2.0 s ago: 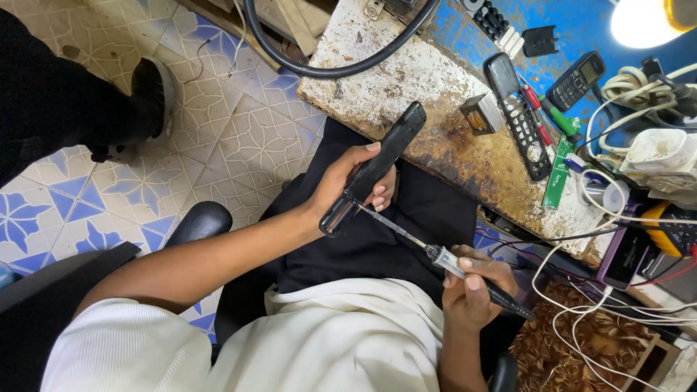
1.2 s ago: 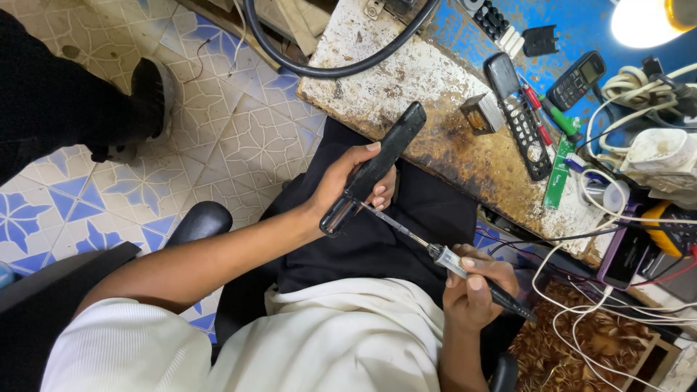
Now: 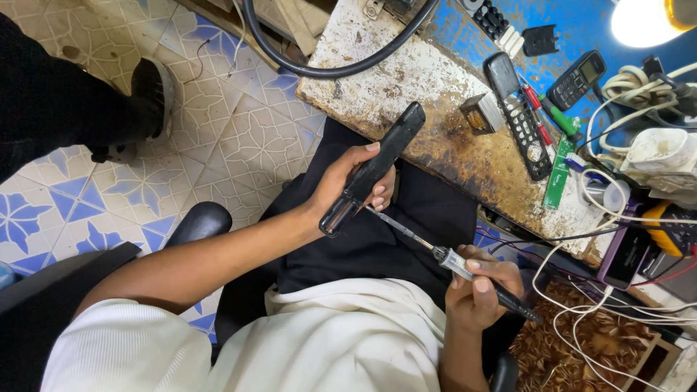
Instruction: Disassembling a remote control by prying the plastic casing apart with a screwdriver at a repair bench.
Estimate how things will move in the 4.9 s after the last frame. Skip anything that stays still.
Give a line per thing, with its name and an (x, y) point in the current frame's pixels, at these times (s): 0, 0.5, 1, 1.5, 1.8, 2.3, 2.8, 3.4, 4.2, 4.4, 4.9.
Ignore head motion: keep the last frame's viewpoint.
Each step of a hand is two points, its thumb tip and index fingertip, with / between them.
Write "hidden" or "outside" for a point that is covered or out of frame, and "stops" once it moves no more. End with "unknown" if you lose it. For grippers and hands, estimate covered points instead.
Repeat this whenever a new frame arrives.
black remote control back casing: (372, 169) (373, 170) (373, 169) (373, 169) (374, 170) (375, 173) (377, 175) (378, 177) stops
soldering iron with grey and black handle: (451, 260) (440, 259) (438, 258) (437, 258) (440, 258) (438, 257) (439, 259) (438, 261) (439, 263) stops
left hand: (379, 147)/(388, 174) (380, 149)/(387, 175) (379, 148)/(386, 175) (379, 147)/(387, 177) (381, 149)/(385, 177) (383, 152)/(392, 177) (388, 155)/(390, 180) (389, 157)/(397, 179) (392, 162)/(380, 182) stops
right hand: (483, 277)/(473, 270) (468, 277)/(459, 268) (462, 277)/(454, 268) (461, 276)/(454, 268) (467, 280)/(458, 269) (463, 275)/(455, 266) (465, 279)/(458, 270) (463, 283)/(458, 274) (464, 288)/(457, 276) (464, 288)/(457, 276) (467, 289)/(460, 281)

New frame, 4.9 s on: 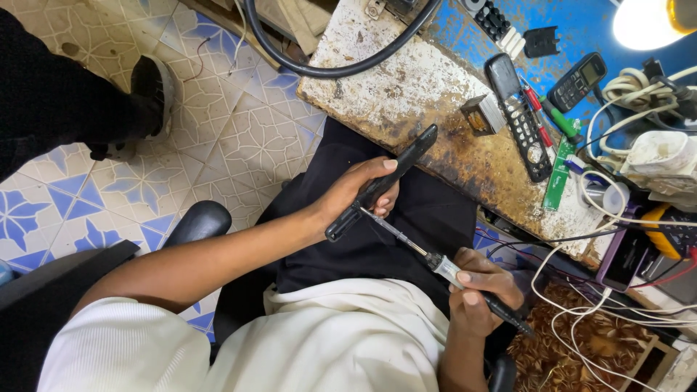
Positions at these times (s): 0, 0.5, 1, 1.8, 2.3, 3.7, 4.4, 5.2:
black remote control back casing: (382, 183) (392, 183) (377, 164) (391, 160) (390, 153) (403, 105) stops
soldering iron with grey and black handle: (443, 267) (497, 273) (511, 257) (515, 250) (510, 243) (578, 283) (481, 237) (429, 238)
left hand: (396, 164)/(381, 185) (401, 179)/(416, 153) (391, 159)/(384, 164) (388, 186)/(407, 147) (389, 166)/(401, 127) (541, 347)/(529, 321) (472, 276)/(469, 268) (437, 254)/(424, 263)
right hand: (468, 290)/(461, 282) (526, 296)/(518, 283) (536, 281)/(529, 269) (537, 274)/(531, 259) (533, 271)/(529, 251) (531, 327)/(566, 294) (581, 386)/(568, 362) outside

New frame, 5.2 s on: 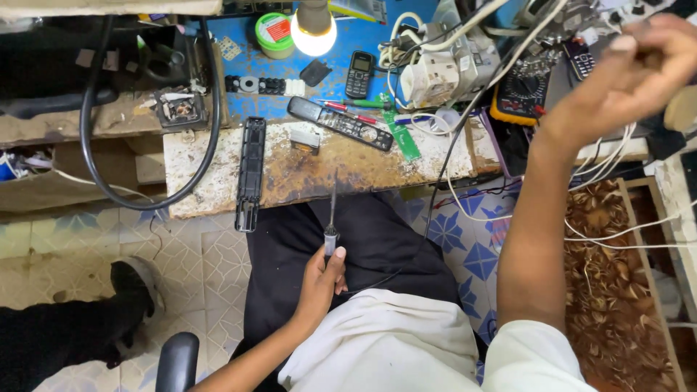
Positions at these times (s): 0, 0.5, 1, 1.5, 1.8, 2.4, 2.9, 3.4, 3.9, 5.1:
small thin metal blade tool: hidden (360, 166) (353, 169) (346, 173) (345, 173) (350, 175) (357, 176) (357, 179) (351, 176) (342, 170)
left hand: (342, 250)/(343, 263) (336, 246)/(343, 268) (329, 239)/(342, 262) (323, 238)/(336, 264) (322, 238)/(335, 263) (328, 240)/(339, 260) (333, 242)/(342, 262) (330, 239)/(342, 261) (326, 240)/(339, 261) (322, 239)/(335, 258)
right hand: (635, 38)/(637, 40) (365, 166)/(360, 163) (357, 167)/(357, 163) (352, 170)/(352, 173) (351, 170)/(352, 173) (356, 175)/(355, 177) (364, 174)/(362, 175) (364, 177)/(363, 179) (358, 173)/(357, 178) (351, 169)/(350, 174)

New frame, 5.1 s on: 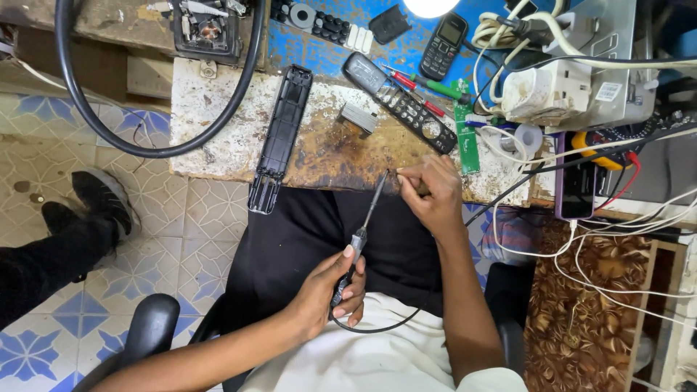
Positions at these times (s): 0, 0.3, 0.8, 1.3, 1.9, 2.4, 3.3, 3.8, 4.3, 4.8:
soldering iron with grey and black handle: (357, 243) (358, 242) (358, 242) (359, 244) (359, 247) (363, 248) (365, 249) (372, 258) (376, 261) (373, 256)
small thin metal blade tool: (394, 171) (395, 170) (394, 171) (394, 174) (395, 176) (396, 177) (399, 174) (451, 207) (449, 205) (440, 206)
left hand: (351, 247)/(360, 272) (351, 246)/(360, 271) (353, 251)/(361, 271) (360, 258)/(360, 268) (354, 252)/(371, 274) (361, 258)/(368, 275) (370, 265)/(356, 276) (375, 273)/(373, 282) (379, 275)/(376, 285) (367, 261)/(377, 283)
right hand: (405, 173)/(403, 179) (406, 172)/(402, 177) (403, 170)/(401, 177) (401, 174)/(400, 178) (403, 174)/(401, 180) (405, 174)/(403, 180) (408, 170)/(407, 180) (449, 214)/(445, 224) (445, 209)/(441, 225) (439, 210)/(435, 225)

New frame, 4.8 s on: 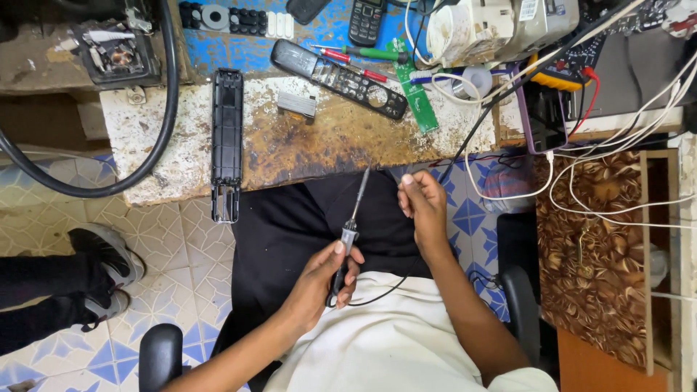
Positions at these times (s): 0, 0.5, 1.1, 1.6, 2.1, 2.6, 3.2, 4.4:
small thin metal blade tool: (405, 172) (391, 170) (373, 166) stops
left hand: (342, 244)/(358, 262) (332, 236)/(357, 255) (331, 237)/(347, 263) (330, 238)/(347, 261) (331, 238)/(348, 259) (338, 241)/(346, 254) (334, 239)/(352, 258) (351, 255)/(347, 259)
right hand: (405, 177)/(405, 193) (398, 177)/(396, 171) (381, 171)/(378, 178) (378, 171)/(377, 178) (381, 168)/(381, 175) stops

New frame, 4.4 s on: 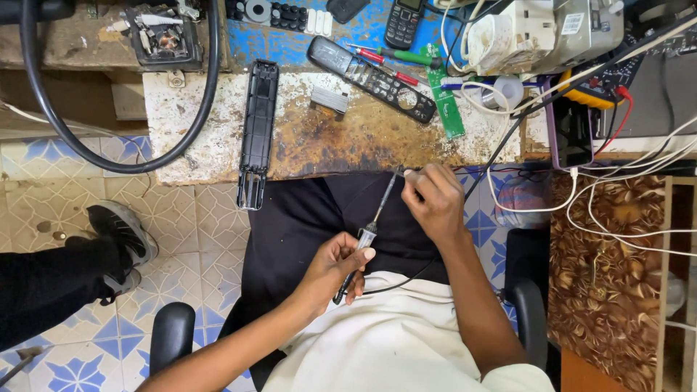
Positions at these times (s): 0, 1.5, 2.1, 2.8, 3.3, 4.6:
left hand: (369, 254)/(364, 258) (369, 252)/(363, 255) (368, 252)/(363, 256) (365, 247)/(367, 255) (357, 237)/(372, 253) (349, 235)/(371, 242)

